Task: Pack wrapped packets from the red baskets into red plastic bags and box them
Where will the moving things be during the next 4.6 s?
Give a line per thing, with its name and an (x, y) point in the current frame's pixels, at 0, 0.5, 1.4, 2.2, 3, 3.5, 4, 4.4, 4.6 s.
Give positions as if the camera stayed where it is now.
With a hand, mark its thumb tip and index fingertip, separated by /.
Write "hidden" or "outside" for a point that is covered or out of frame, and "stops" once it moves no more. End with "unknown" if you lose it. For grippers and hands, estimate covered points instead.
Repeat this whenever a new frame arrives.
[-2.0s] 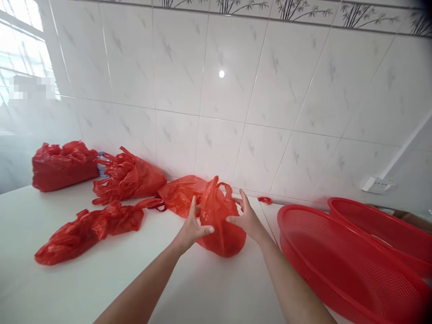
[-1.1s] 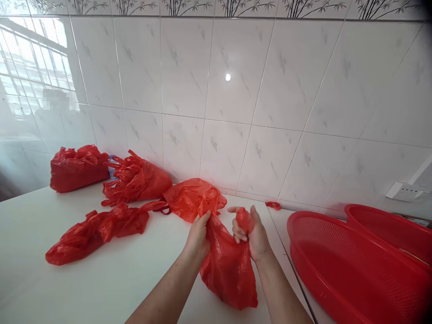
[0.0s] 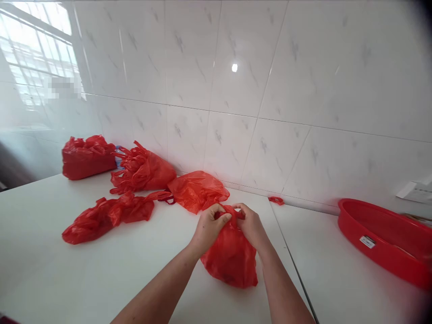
red plastic bag: (231, 254) (232, 259) (230, 260) (130, 232) stops
red plastic bag: hidden hidden hidden hidden hidden (206, 203) (236, 213) (230, 230) (223, 224)
left hand: (230, 215)/(226, 221) (223, 221)/(222, 225) (206, 261)/(221, 248) unknown
right hand: (234, 218)/(232, 213) (228, 217)/(225, 215) (239, 223)/(239, 221) (237, 225)/(234, 223) (235, 224)/(231, 221) (210, 210)/(208, 196) (241, 217)/(239, 218) (243, 226)/(240, 226) (262, 222)/(261, 225)

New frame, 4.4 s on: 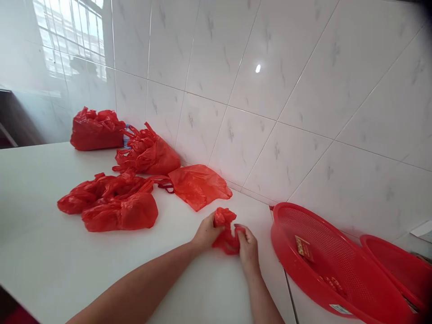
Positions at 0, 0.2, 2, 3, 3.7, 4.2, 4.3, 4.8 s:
red plastic bag: (225, 231) (219, 224) (226, 231) (229, 226) (226, 239) (221, 246) (223, 251) (229, 253)
left hand: (226, 226)/(224, 212) (210, 208)/(206, 207) (223, 234)/(220, 203) (216, 216)/(214, 227) (212, 212)/(212, 218) (219, 247)/(221, 244) (204, 238)/(213, 233) (208, 252)/(212, 252)
right hand: (240, 230)/(236, 229) (260, 230)/(258, 232) (220, 232)/(214, 236) (215, 230)/(214, 226) (227, 232)/(226, 235) unknown

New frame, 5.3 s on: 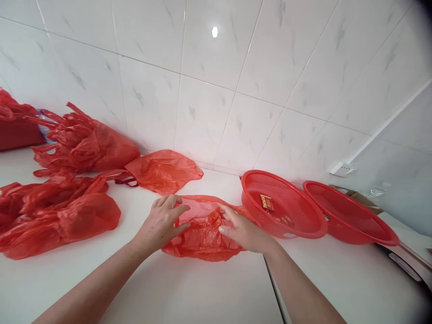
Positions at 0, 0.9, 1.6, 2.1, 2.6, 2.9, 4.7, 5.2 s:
red plastic bag: (204, 229) (201, 223) (204, 222) (208, 229) (212, 229) (195, 233) (210, 231) (210, 231)
red plastic mesh basket: (282, 205) (296, 225) (330, 266) stops
red and gold wrapped packet: (267, 202) (267, 202) (267, 202) (274, 210) (280, 216) (204, 237) (199, 228) (199, 228)
small red wrapped candies: (286, 221) (286, 221) hidden hidden hidden hidden hidden (281, 229)
left hand: (185, 220)/(189, 211) (173, 213)/(174, 204) (178, 209)/(177, 203) (182, 216)/(184, 207) (179, 229)/(184, 202) stops
right hand: (222, 226)/(217, 206) (277, 264)/(267, 250) (300, 248)/(299, 236) (285, 236)/(287, 249) (286, 221)/(280, 216) (224, 239)/(206, 241) unknown

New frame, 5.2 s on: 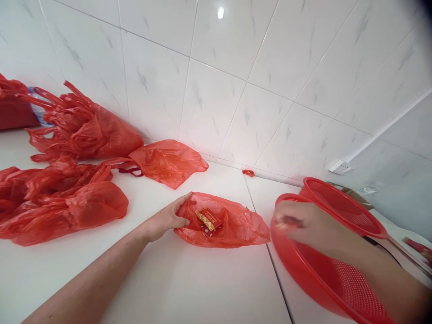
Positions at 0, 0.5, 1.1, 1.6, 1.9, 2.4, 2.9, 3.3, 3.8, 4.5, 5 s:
red plastic bag: (220, 221) (209, 219) (217, 227) (244, 209) (236, 210) (222, 209) (219, 197) (210, 206) (209, 214) (215, 213) (213, 212)
small red wrapped candies: (289, 221) (227, 215) (227, 215) hidden hidden hidden hidden hidden hidden hidden hidden
left hand: (188, 221)/(193, 193) (186, 223)/(196, 194) (187, 227)/(199, 219) (193, 134)/(185, 141) (182, 153)/(179, 147) (206, 193)/(201, 180) (197, 172)/(199, 174) (191, 181)/(190, 185) (196, 184)/(191, 197) (218, 201)/(210, 180) (205, 186)/(208, 189)
right hand: (270, 233)/(269, 237) (234, 215)/(229, 208) (260, 211)/(266, 217) (299, 158)/(297, 167) (269, 182)/(269, 173) (234, 191)/(225, 177) (236, 176)/(232, 183) (221, 186)/(216, 188) (217, 187)/(209, 192) (215, 186)/(215, 194) (222, 185)/(205, 185)

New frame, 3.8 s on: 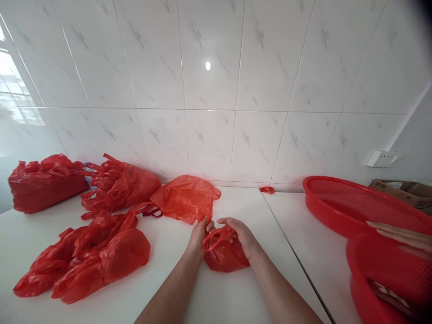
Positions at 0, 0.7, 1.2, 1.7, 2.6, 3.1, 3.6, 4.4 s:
red plastic bag: (225, 250) (230, 249) (227, 247) (226, 248) (232, 240) (232, 228) (233, 244) (99, 232)
left hand: (210, 216)/(206, 231) (234, 232)/(222, 209) (217, 217)/(222, 219) (215, 217)/(217, 215) (215, 220)/(214, 223) (199, 216)/(199, 220) (235, 242)/(227, 216) (138, 209)/(123, 194)
right hand: (229, 216)/(223, 223) (228, 214)/(230, 224) (235, 212)/(218, 215) (221, 231)/(220, 213) (244, 213)/(243, 207) (258, 215)/(261, 210) (235, 222)/(232, 230) (236, 217)/(233, 219)

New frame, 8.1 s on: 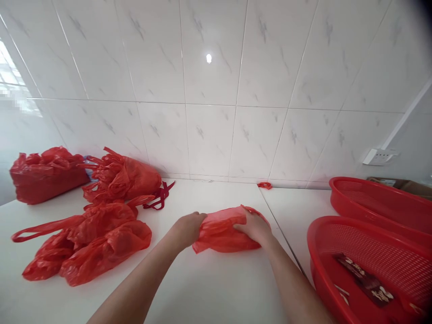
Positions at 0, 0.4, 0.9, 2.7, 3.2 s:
left hand: (194, 229)/(206, 225) (222, 243)/(222, 252) (228, 253)/(232, 237) (195, 217)/(193, 210) (198, 223)/(191, 214)
right hand: (234, 224)/(243, 204) (238, 222)/(239, 225) (241, 216)/(241, 219) unknown

